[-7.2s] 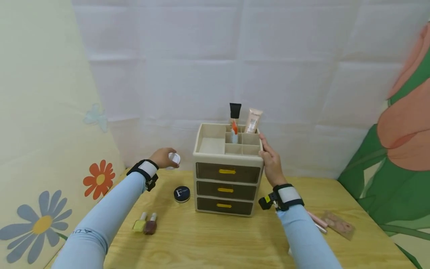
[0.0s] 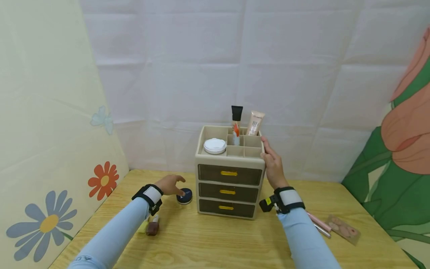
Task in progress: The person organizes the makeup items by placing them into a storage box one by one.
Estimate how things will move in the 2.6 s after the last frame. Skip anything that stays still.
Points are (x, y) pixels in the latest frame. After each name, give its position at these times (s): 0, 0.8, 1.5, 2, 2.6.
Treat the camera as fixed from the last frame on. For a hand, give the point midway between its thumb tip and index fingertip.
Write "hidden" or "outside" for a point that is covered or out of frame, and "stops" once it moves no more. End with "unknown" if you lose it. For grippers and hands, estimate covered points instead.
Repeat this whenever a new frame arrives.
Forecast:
navy round powder jar: (184, 196) (186, 194) (186, 195) (182, 190) (171, 167)
left hand: (194, 189) (200, 196) (199, 197) (195, 193) (185, 169)

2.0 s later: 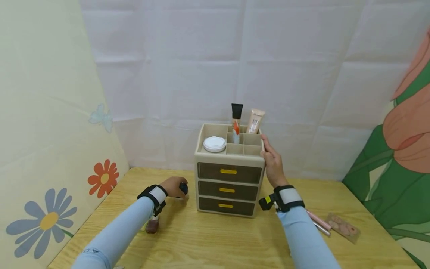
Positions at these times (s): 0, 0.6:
navy round powder jar: (182, 188) (170, 166)
left hand: (195, 191) (185, 167)

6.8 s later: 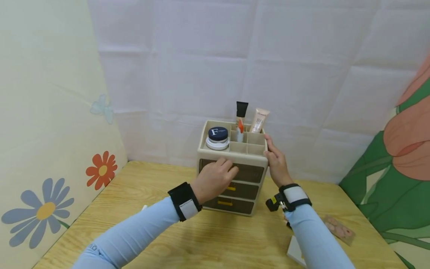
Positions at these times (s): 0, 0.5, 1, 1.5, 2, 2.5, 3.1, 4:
translucent drawer with yellow handle: (232, 170) (232, 170) (231, 170) (231, 176) (231, 178) (232, 182) (233, 187) (232, 191)
left hand: (243, 171) (242, 168) (242, 169) (242, 178) (244, 182) (244, 189) (246, 195) (246, 204)

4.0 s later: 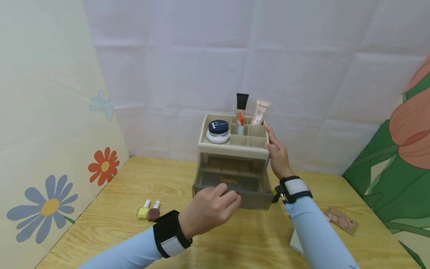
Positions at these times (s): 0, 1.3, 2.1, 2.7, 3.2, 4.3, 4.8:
maroon nail polish bottle: (154, 213) (154, 213) (154, 213) (153, 211) (154, 211) (157, 212) (163, 199)
left hand: (247, 197) (216, 191) (170, 197) (167, 212) (168, 217) (168, 218) (172, 205)

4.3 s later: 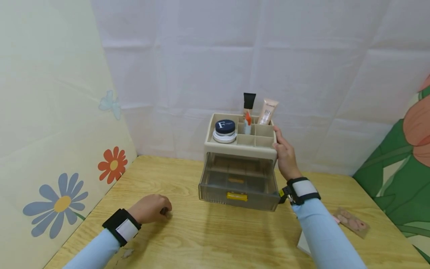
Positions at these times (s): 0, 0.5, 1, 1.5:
maroon nail polish bottle: (164, 211) (169, 198) (177, 175) (202, 159)
left hand: (175, 217) (178, 204) (189, 183) (214, 171)

